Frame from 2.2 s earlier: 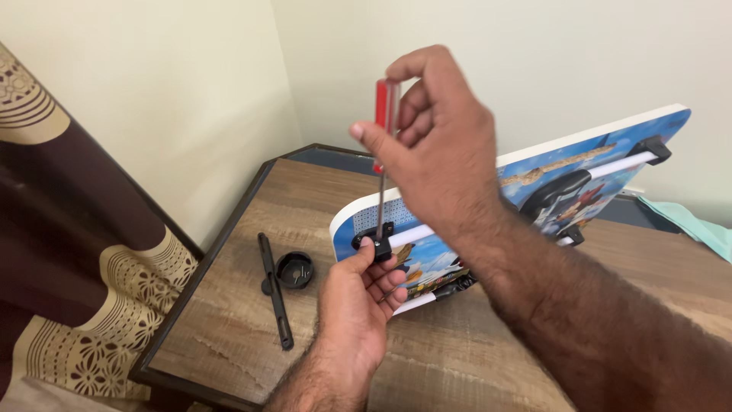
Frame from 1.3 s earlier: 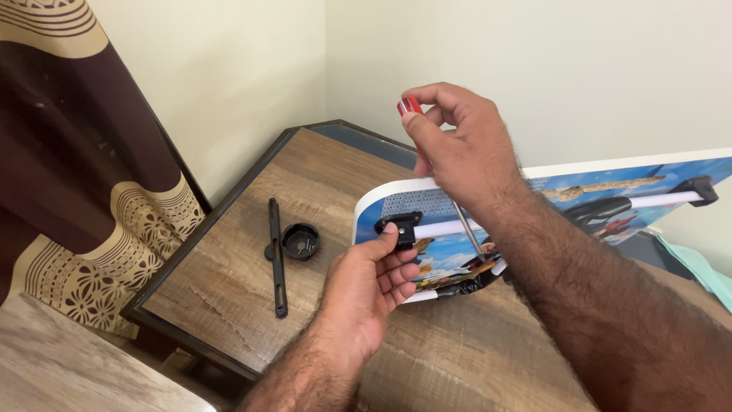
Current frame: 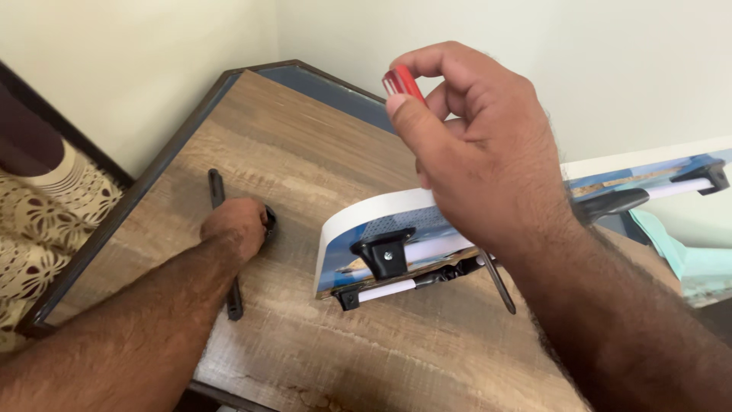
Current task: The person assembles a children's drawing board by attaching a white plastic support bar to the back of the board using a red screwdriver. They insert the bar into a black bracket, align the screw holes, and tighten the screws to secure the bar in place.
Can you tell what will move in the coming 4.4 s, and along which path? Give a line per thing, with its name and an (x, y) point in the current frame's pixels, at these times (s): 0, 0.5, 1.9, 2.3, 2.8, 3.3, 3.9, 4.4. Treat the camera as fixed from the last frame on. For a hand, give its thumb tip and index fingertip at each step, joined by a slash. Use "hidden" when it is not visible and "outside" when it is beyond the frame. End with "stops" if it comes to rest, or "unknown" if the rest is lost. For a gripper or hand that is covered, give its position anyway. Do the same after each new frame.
printed children's board with white bars: (526, 229) (521, 218) (537, 218) (535, 220) (538, 220) (545, 223) (558, 233) (572, 253)
left hand: (255, 226)/(259, 220) (266, 221)/(271, 220) (269, 231)/(261, 229) (266, 229)/(266, 225) (269, 227)/(258, 226) (266, 224)/(261, 224) (267, 192)/(267, 187) (271, 174)/(264, 166)
right hand: (400, 103)/(395, 88) (395, 107)/(392, 87) (395, 120)/(393, 93) (396, 119)/(394, 92) (396, 120)/(393, 93) (399, 118)/(396, 94) (404, 106)/(404, 85) (412, 96)/(415, 77)

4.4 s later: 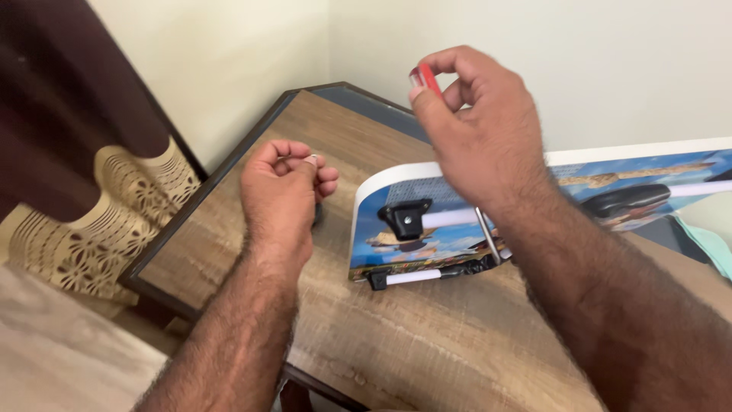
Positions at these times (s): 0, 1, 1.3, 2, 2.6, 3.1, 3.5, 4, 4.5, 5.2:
red-handled screwdriver: (453, 158) (477, 151) (479, 155) (469, 157) (465, 160) (460, 163) (457, 163) (479, 137) (488, 135) (467, 150)
printed children's board with white bars: (549, 212) (562, 227) (558, 229) (555, 223) (560, 225) (560, 228) (565, 226) (563, 227) stops
small metal nut: (315, 158) (376, 242) (381, 247) hidden hidden hidden hidden hidden hidden hidden
left hand: (314, 159)/(308, 152) (367, 245)/(366, 235) (371, 250)/(375, 241) (402, 240)/(407, 228) (391, 236)/(404, 237) (403, 224)/(409, 227) (406, 229)/(407, 229) (410, 237)/(409, 237) (411, 242)/(406, 241) (414, 245)/(410, 245)
right hand: (416, 89)/(421, 77) (444, 81)/(446, 71) (441, 80)/(463, 104) (430, 88)/(435, 78) (427, 93)/(432, 78) (428, 91)/(432, 72) (439, 96)/(448, 66) (500, 70)/(516, 32) (522, 72)/(559, 27) (474, 109)/(525, 41)

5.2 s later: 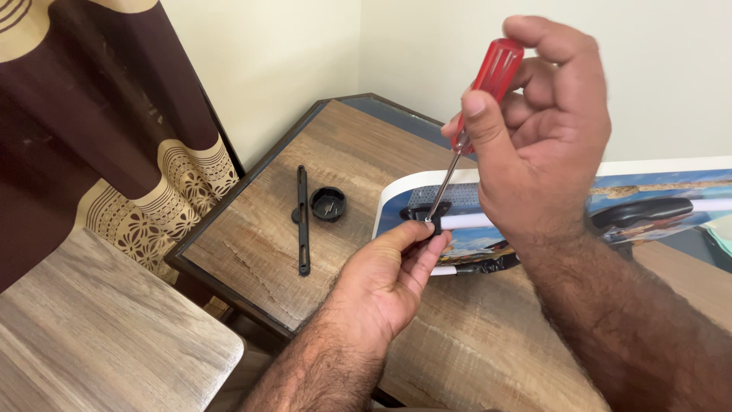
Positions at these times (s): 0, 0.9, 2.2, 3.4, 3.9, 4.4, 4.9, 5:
red-handled screwdriver: (469, 128) (456, 144) (469, 140) (464, 141) (463, 141) (466, 145) (471, 148) (472, 147)
right hand: (474, 94)/(516, 41) (465, 112)/(495, 57) (485, 112)/(519, 62) (478, 111)/(504, 57) (463, 101)/(499, 58) (456, 112)/(496, 63) (464, 110)/(507, 69) (465, 114)/(511, 73)

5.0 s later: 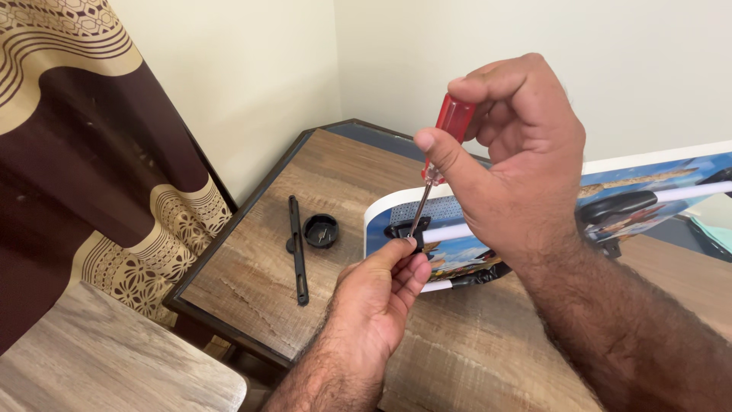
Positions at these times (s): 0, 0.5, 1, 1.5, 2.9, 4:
right hand: (426, 136)/(460, 97) (417, 133)/(446, 103) (413, 132)/(429, 104) (433, 139)/(439, 105) (424, 125)/(454, 113) (428, 109)/(457, 105)

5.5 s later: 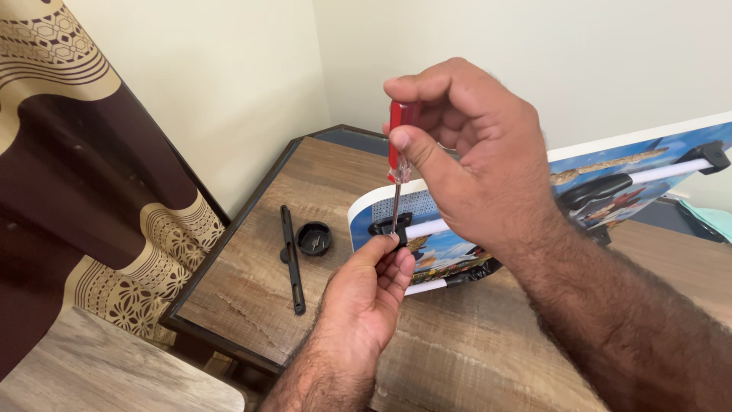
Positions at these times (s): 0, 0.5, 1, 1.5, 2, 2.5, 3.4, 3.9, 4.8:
right hand: (398, 135)/(393, 98) (403, 124)/(412, 92) (415, 126)/(407, 91) (396, 129)/(394, 96) (397, 125)/(409, 97) (396, 118)/(406, 87) (408, 120)/(407, 92) (400, 122)/(411, 90) (397, 132)/(399, 86)

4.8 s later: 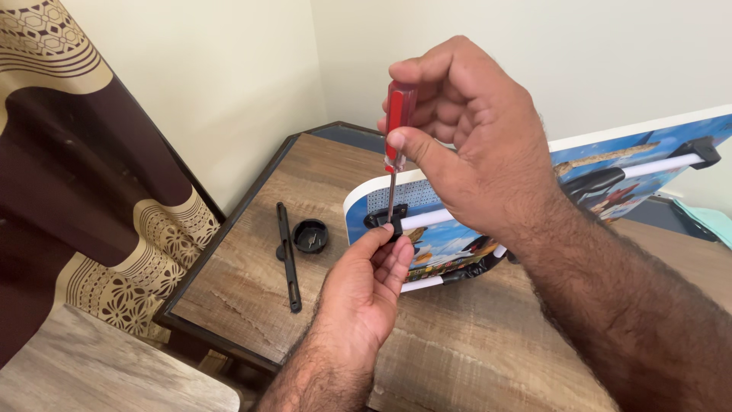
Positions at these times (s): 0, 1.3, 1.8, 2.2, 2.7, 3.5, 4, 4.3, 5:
right hand: (396, 131)/(398, 85) (398, 119)/(421, 77) (392, 123)/(421, 77) (402, 124)/(404, 81) (396, 126)/(404, 92) (399, 121)/(423, 88) (412, 128)/(424, 93) (403, 122)/(420, 92) (410, 116)/(427, 81)

